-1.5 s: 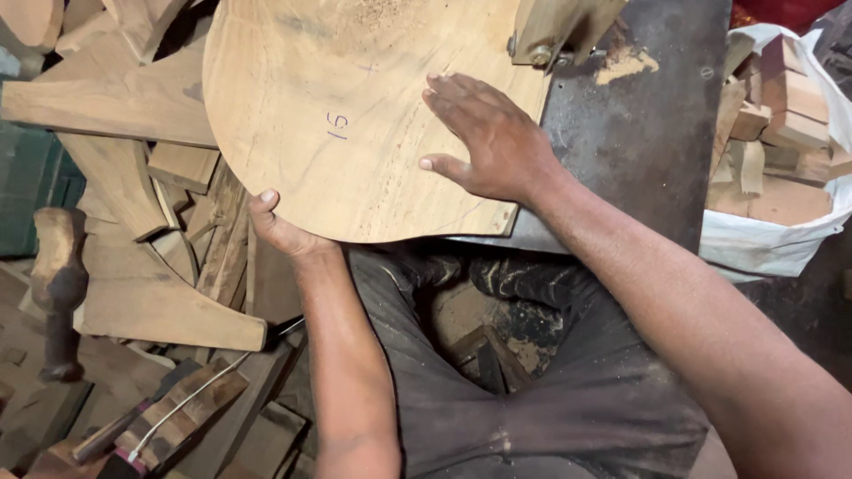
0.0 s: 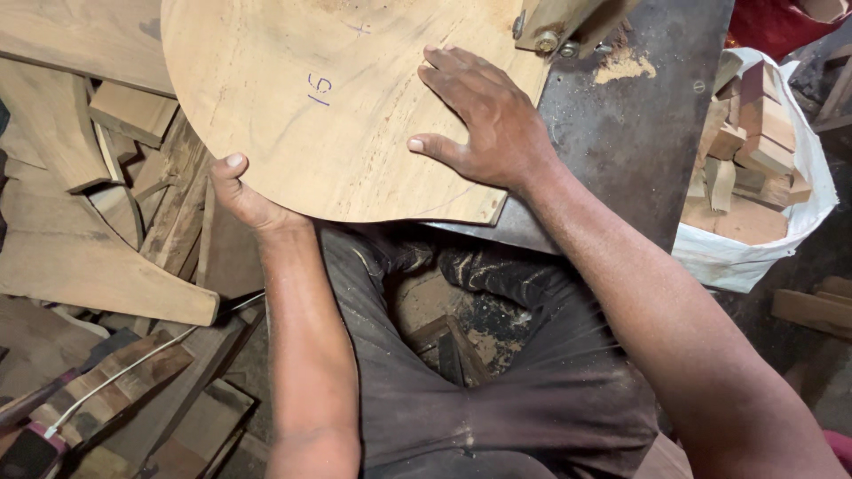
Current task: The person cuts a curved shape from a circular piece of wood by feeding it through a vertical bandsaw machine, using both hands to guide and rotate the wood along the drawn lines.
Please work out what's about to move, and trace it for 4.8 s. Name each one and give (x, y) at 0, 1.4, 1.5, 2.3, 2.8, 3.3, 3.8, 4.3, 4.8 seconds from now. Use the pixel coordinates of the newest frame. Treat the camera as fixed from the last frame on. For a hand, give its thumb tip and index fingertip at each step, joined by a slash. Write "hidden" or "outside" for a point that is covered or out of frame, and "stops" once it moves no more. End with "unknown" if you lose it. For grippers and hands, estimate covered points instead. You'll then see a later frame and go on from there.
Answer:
left hand: (236, 159)/(234, 92) (238, 160)/(235, 92) (237, 159)/(234, 93) (242, 164)/(238, 96) (242, 167)/(241, 99) (243, 167)/(240, 100) (242, 165)/(241, 98) (241, 159)/(242, 100) (260, 135)/(261, 105)

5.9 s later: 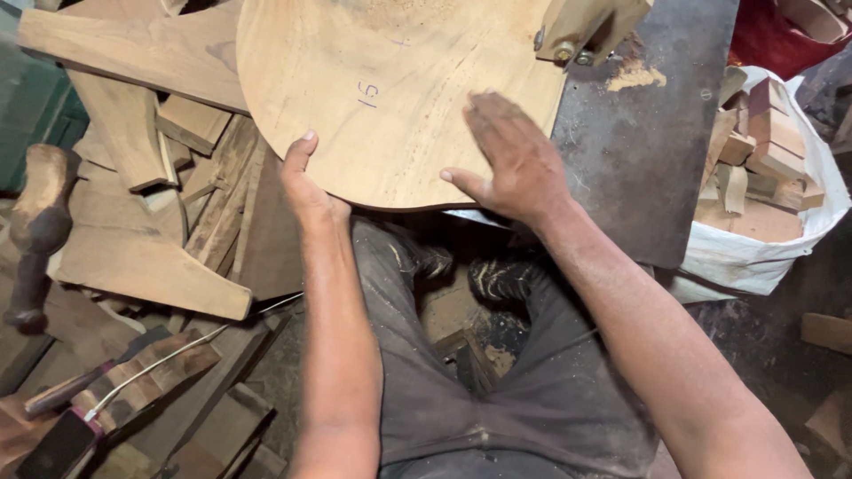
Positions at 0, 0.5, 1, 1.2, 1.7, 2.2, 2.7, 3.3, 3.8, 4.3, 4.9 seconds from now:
right hand: (443, 176)/(470, 104) (454, 217)/(452, 111) (452, 222)/(452, 112) (451, 219)/(451, 110) (449, 220)/(452, 111) (454, 218)/(453, 111) (458, 216)/(452, 111) (458, 215)/(453, 112) (459, 213)/(455, 111) stops

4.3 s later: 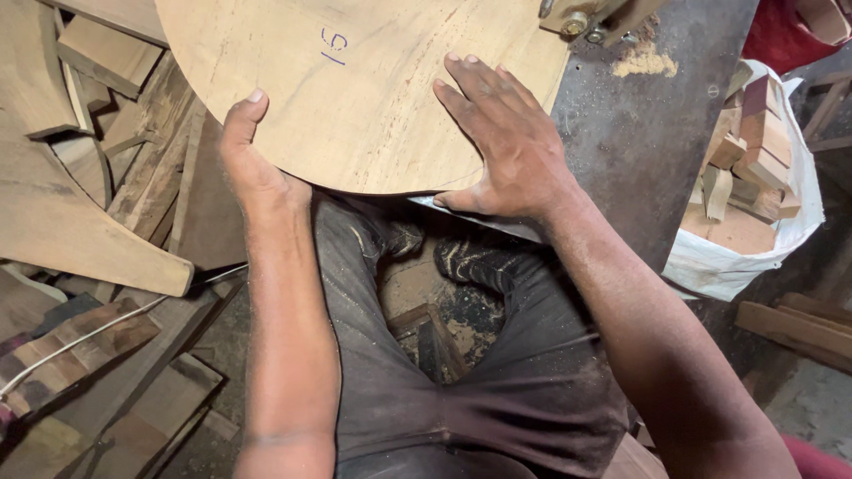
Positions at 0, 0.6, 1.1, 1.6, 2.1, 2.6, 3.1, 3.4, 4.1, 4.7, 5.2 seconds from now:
round wooden board marked 15: (373, 31) (373, 26) (372, 24) (373, 27) (375, 25) (370, 22) (374, 9) (376, 1) (370, 18) stops
left hand: (257, 101)/(264, 66) (260, 103)/(263, 66) (259, 104)/(263, 68) (261, 102)/(264, 65) (259, 103)/(266, 69) (260, 107)/(266, 76) (144, 2)/outside outside (211, 37)/(232, 19) stops
right hand: (438, 197)/(436, 80) (440, 200)/(437, 81) (437, 197)/(436, 80) (442, 196)/(438, 79) (441, 195)/(436, 79) (441, 193)/(436, 82) (436, 191)/(429, 84) (420, 175)/(424, 83) (409, 148)/(459, 81) (407, 151)/(460, 79) (406, 156)/(458, 71)

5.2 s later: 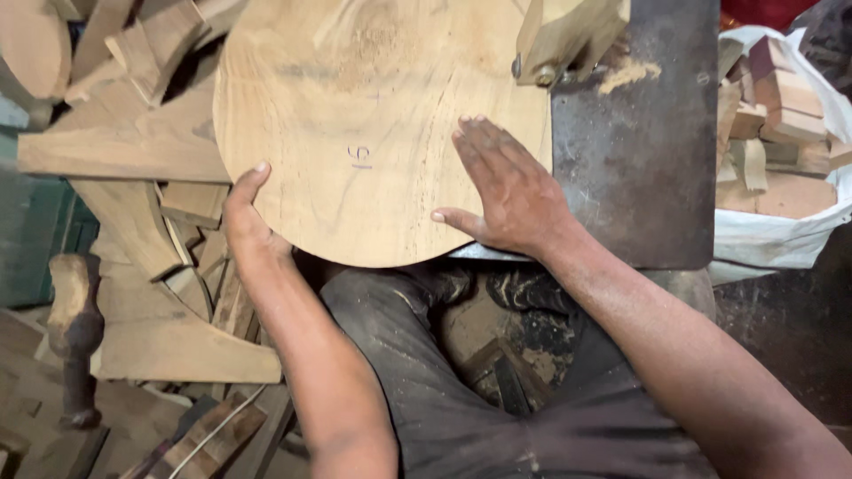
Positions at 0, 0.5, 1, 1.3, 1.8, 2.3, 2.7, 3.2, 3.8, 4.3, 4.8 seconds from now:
right hand: (437, 215)/(463, 132) (438, 216)/(462, 130) (438, 213)/(461, 129) (436, 219)/(459, 134) (437, 219)/(460, 134) (432, 213)/(456, 143) (428, 198)/(456, 132) stops

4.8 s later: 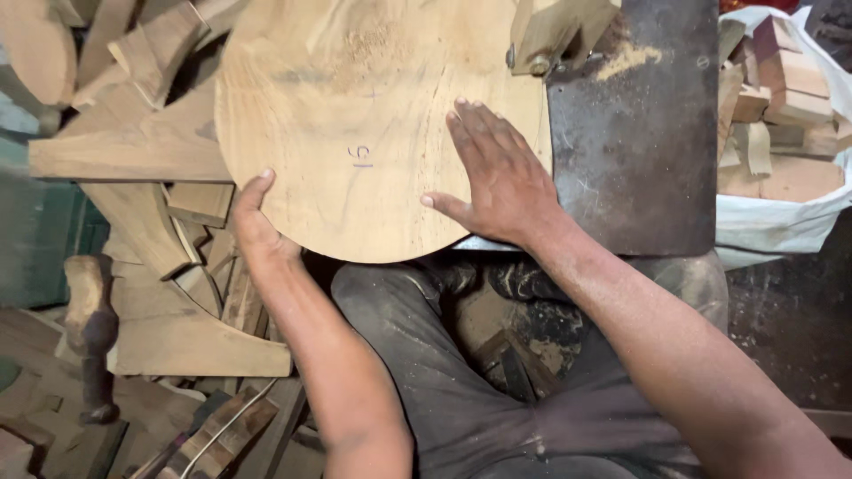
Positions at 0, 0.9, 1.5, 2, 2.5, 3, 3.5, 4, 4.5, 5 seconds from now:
left hand: (269, 173)/(278, 150) outside outside unknown
right hand: (428, 197)/(458, 113) (422, 218)/(449, 136) (426, 219)/(449, 142) (427, 222)/(449, 147) (433, 221)/(451, 139) (428, 222)/(442, 140) (432, 212)/(443, 139) (437, 183)/(450, 149) (436, 187)/(451, 141) (435, 196)/(454, 141)

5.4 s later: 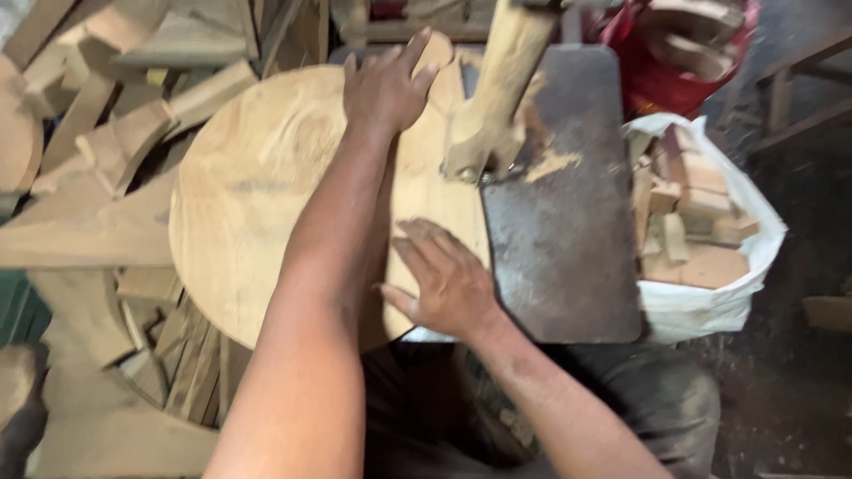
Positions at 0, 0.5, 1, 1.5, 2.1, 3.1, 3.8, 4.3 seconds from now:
left hand: (432, 66)/(423, 27) (430, 68)/(421, 32) (431, 67)/(420, 30) (431, 63)/(418, 28) (432, 62)/(418, 47) (428, 67)/(417, 30) stops

